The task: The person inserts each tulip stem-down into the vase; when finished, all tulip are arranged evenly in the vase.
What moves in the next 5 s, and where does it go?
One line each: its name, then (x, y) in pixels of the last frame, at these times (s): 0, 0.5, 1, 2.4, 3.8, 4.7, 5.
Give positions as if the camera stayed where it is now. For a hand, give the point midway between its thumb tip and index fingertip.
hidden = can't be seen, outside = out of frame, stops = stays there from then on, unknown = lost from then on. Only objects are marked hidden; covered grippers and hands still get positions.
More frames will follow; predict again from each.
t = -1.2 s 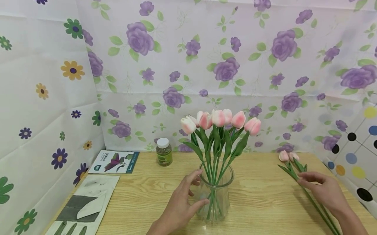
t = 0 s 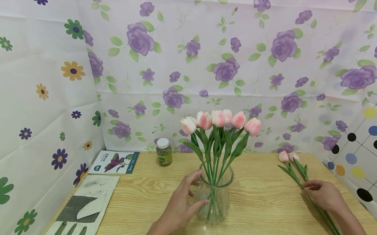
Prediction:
pink tulip with green stem: (300, 185) (298, 186) (296, 186) (292, 183) (287, 165) (287, 158) (287, 157)
right hand: (295, 187) (293, 191) (288, 190) (283, 179) (279, 160) (279, 153) (279, 152)

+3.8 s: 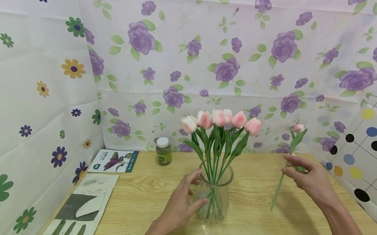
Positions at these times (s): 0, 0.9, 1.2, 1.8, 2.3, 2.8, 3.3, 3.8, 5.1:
pink tulip with green stem: (286, 164) (287, 158) (287, 157) (284, 153) (281, 148) (277, 143) (272, 140) (270, 140) (238, 148)
right hand: (278, 160) (278, 153) (278, 152) (274, 149) (273, 144) (268, 141) (263, 140) (259, 144) (227, 160)

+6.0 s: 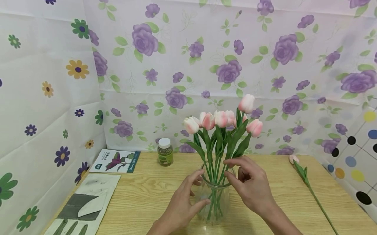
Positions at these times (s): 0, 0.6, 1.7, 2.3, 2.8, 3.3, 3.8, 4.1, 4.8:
pink tulip with green stem: (231, 153) (228, 155) (229, 163) stops
right hand: (221, 167) (220, 169) (237, 167) (263, 160) (276, 161) (292, 169) (304, 176) (308, 185) (304, 193)

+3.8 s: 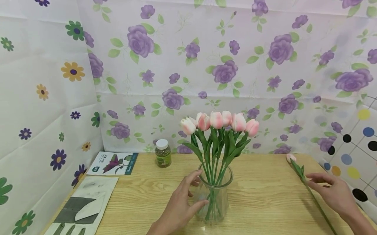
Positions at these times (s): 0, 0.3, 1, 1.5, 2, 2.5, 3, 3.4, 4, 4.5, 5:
pale pink tulip with green stem: (308, 189) (308, 189) (309, 189) (307, 189) (306, 189) (304, 189) (302, 178) (298, 170) (296, 161) (294, 158) (291, 153)
right hand: (300, 174) (305, 183) (302, 191) (300, 192) (298, 191) (294, 185) (291, 175) (286, 168) (285, 159) (282, 155) (279, 151)

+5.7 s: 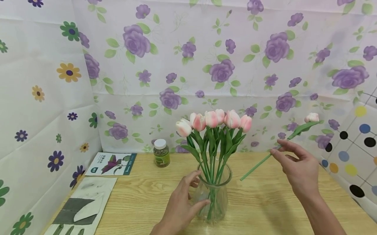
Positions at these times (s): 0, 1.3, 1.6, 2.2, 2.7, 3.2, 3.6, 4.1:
pale pink tulip with green stem: (279, 147) (269, 142) (266, 141) (255, 139) (235, 148) (224, 154) (221, 163) (223, 165)
right hand: (270, 146) (256, 144) (251, 146) (239, 152) (223, 162) (216, 169) (215, 172) (219, 172)

